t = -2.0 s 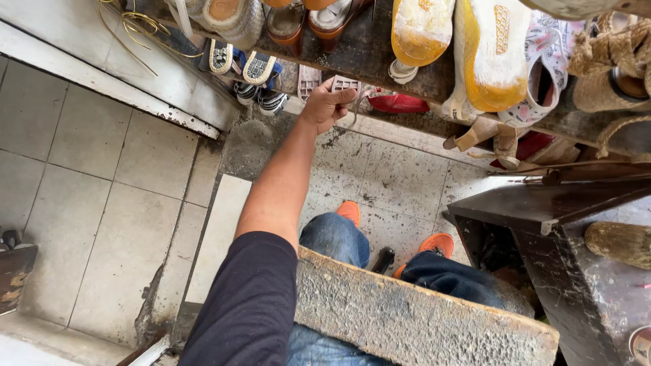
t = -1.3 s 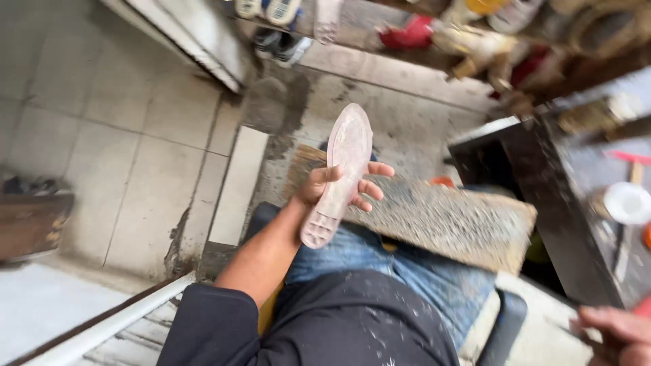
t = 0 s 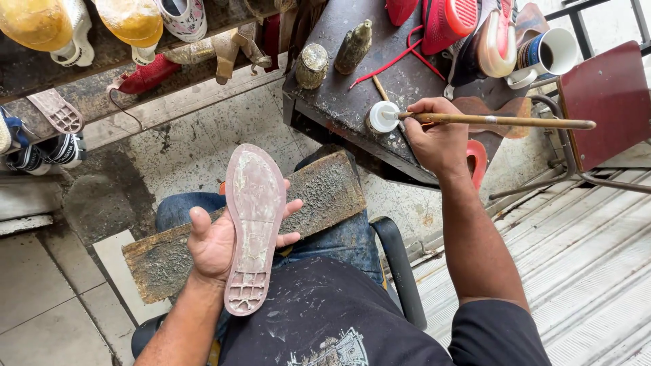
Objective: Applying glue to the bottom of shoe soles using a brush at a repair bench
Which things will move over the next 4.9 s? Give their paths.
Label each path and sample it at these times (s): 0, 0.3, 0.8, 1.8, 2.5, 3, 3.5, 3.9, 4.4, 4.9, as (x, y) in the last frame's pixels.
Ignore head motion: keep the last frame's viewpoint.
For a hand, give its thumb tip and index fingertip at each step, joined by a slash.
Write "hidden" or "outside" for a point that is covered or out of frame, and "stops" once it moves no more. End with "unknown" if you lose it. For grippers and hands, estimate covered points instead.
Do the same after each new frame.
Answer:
pink rubber shoe sole: (253, 228) (251, 231) (244, 230) (239, 239) (237, 221) (245, 227) (252, 221) (253, 221) (254, 202) (249, 225)
long wooden-handled glue brush: (490, 120) (518, 127) (452, 157) (367, 139) (339, 198) (344, 124) (334, 172) (352, 103) (333, 229) (344, 128)
left hand: (192, 211)/(263, 172) (187, 214)/(248, 170) (183, 220)/(248, 164) (161, 242)/(251, 158) (158, 201)/(247, 158) (154, 214)/(257, 151) (161, 203)/(258, 157) (163, 205)/(260, 155) (167, 181)/(246, 147) (151, 220)/(253, 154)
right hand: (411, 117)/(414, 110) (443, 117)/(456, 110) (467, 139)/(422, 141) (291, 138)/(303, 136) (272, 250)/(276, 238) (283, 133)/(297, 128) (254, 204)/(271, 204) (296, 101)/(315, 98) (265, 225)/(276, 244) (279, 137)/(294, 129)

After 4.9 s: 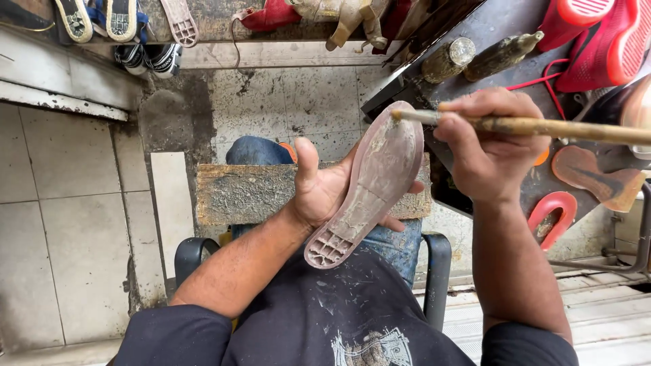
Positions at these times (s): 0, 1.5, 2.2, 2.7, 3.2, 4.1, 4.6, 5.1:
pink rubber shoe sole: (371, 185) (363, 177) (377, 145) (388, 138) (388, 134) (378, 133) (375, 134) (372, 134)
long wooden-handled glue brush: (527, 126) (648, 176) (509, 190) (491, 157) (479, 181) (463, 212) (474, 240) (489, 251)
left hand: (295, 145)/(394, 121) (323, 213)/(366, 176) (317, 162)/(380, 139) (316, 149)/(389, 130) (321, 130)/(397, 118) (317, 123)/(389, 121) (308, 124)/(381, 117) (305, 138)/(369, 112)
right hand: (442, 113)/(469, 110) (531, 141)/(542, 135) (501, 196)/(471, 186) (420, 162)/(442, 150) (390, 187)/(412, 183) (384, 228)/(395, 220) (399, 231)/(409, 233) (417, 219)/(436, 218)

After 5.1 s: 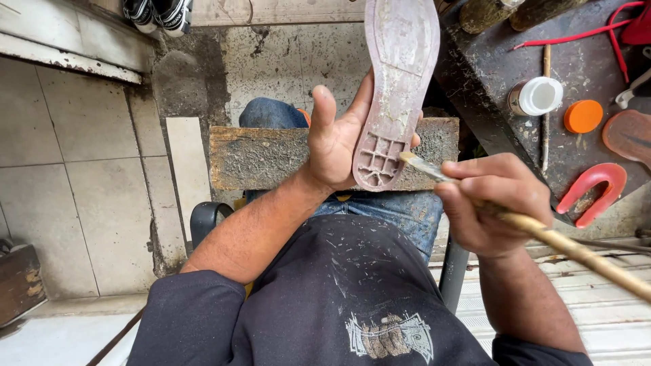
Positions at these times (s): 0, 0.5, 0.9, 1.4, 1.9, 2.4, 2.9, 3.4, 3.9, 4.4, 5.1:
pink rubber shoe sole: (397, 89) (407, 90) (408, 91) (398, 84) (415, 80) (440, 82) (428, 139) (386, 130) (379, 103) (363, 118) (377, 127)
long wooden-handled glue brush: (529, 226) (522, 234) (513, 205) (541, 226) (563, 196) (601, 160) outside outside outside (595, 152) (601, 85)
left hand: (319, 93)/(394, 64) (327, 107)/(407, 78) (325, 107)/(403, 77) (314, 91)/(401, 67) (327, 86)/(416, 64) (348, 87)/(435, 71) (366, 103)/(435, 129) (343, 162)/(347, 111) (361, 86)/(357, 16) (374, 36)/(411, 55) (399, 35)/(437, 65)
right hand: (444, 188)/(467, 187) (423, 183)/(449, 188) (408, 193)/(426, 200) (436, 204)/(459, 215) (440, 173)/(462, 176) (464, 115)/(494, 155) (567, 18)/(588, 26) (583, 93)/(591, 85) (596, 94)/(614, 91) (564, 128)/(548, 133) (451, 51)/(476, 51)

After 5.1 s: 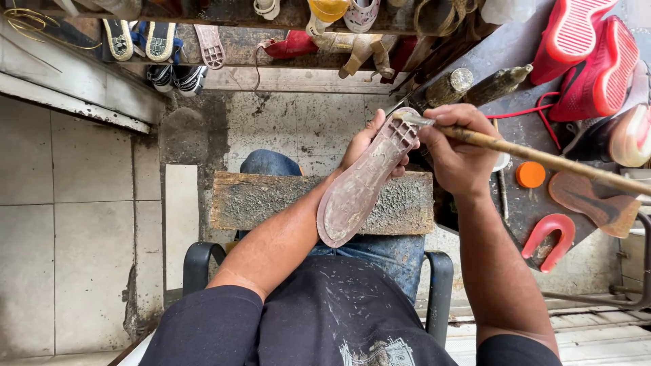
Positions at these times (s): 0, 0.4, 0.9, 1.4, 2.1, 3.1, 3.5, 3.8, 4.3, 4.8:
long wooden-handled glue brush: (524, 151) (486, 185) (524, 144) (551, 134) (542, 143) (500, 186) (504, 156) (507, 157) (532, 133) (537, 140)
left hand: (381, 110)/(411, 132) (384, 108)/(409, 128) (382, 112)/(409, 131) (374, 111)/(407, 128) (377, 116)/(409, 136) (371, 111)/(399, 130) (373, 113)/(396, 129) (374, 113)/(397, 129) (369, 112)/(401, 128) (374, 117)/(404, 135)
right hand: (419, 124)/(437, 124) (380, 167)/(398, 167) (423, 109)/(437, 119) (448, 109)/(463, 113) (438, 113)/(454, 116) (384, 177)/(394, 177) (412, 136)/(425, 138) (399, 130)/(412, 145) (446, 110)/(460, 114) (445, 112)/(460, 115)

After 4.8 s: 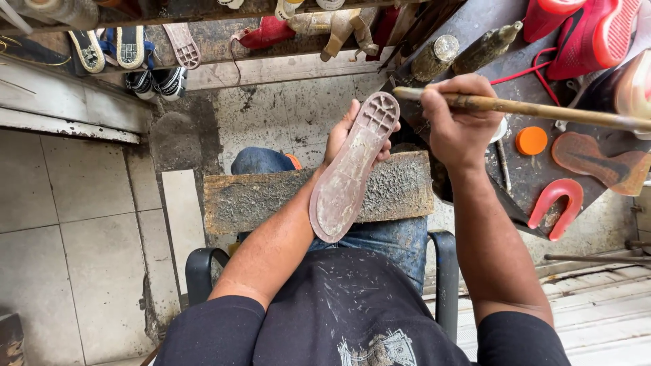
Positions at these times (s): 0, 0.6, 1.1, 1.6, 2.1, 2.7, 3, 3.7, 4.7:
pink rubber shoe sole: (352, 168) (351, 172) (337, 203) (346, 172) (368, 137) (372, 134) (369, 132) (370, 139) (362, 127)
long wooden-handled glue brush: (527, 109) (517, 163) (645, 131) (637, 144) (496, 150) (500, 131) (472, 147) (501, 103) (453, 140)
left hand: (355, 102)/(389, 117) (354, 111)/(382, 127) (311, 157)/(350, 170) (288, 156)/(352, 144) (290, 118)/(372, 107) (297, 108)/(380, 98) (292, 108)/(380, 100) (286, 114)/(381, 104) (288, 102)/(371, 95)
right hand: (425, 89)/(442, 91) (387, 177)/(396, 178) (523, 127)/(530, 114) (530, 126)/(546, 121) (390, 162)/(403, 147) (387, 120)/(407, 116) (353, 196)/(364, 188) (408, 103)/(425, 100) (355, 153)/(365, 150)

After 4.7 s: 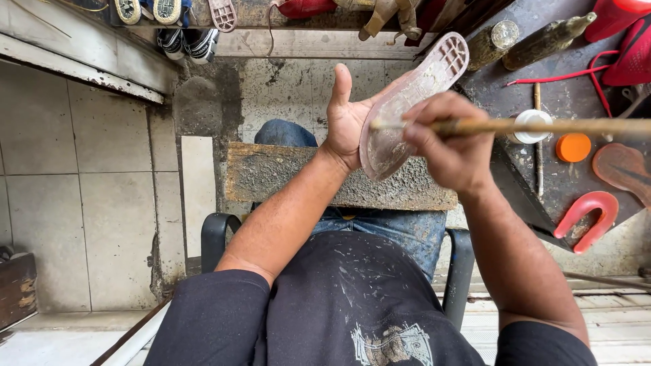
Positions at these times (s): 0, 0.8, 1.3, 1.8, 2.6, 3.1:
pink rubber shoe sole: (409, 106) (389, 78) (397, 87) (405, 108) (396, 93) (397, 118)
long wooden-handled glue brush: (517, 126) (513, 253) (511, 253) (546, 118) (526, 231) (540, 216)
left hand: (338, 69)/(423, 73) (353, 80)/(389, 43) (337, 75)/(401, 51) (319, 92)/(411, 74) (312, 84)/(397, 61) (314, 130)/(399, 89)
right hand: (403, 129)/(415, 127) (399, 183)/(400, 192) (382, 197)/(388, 208) (427, 80)/(444, 84) (415, 157)/(426, 161) (407, 153)/(413, 174)

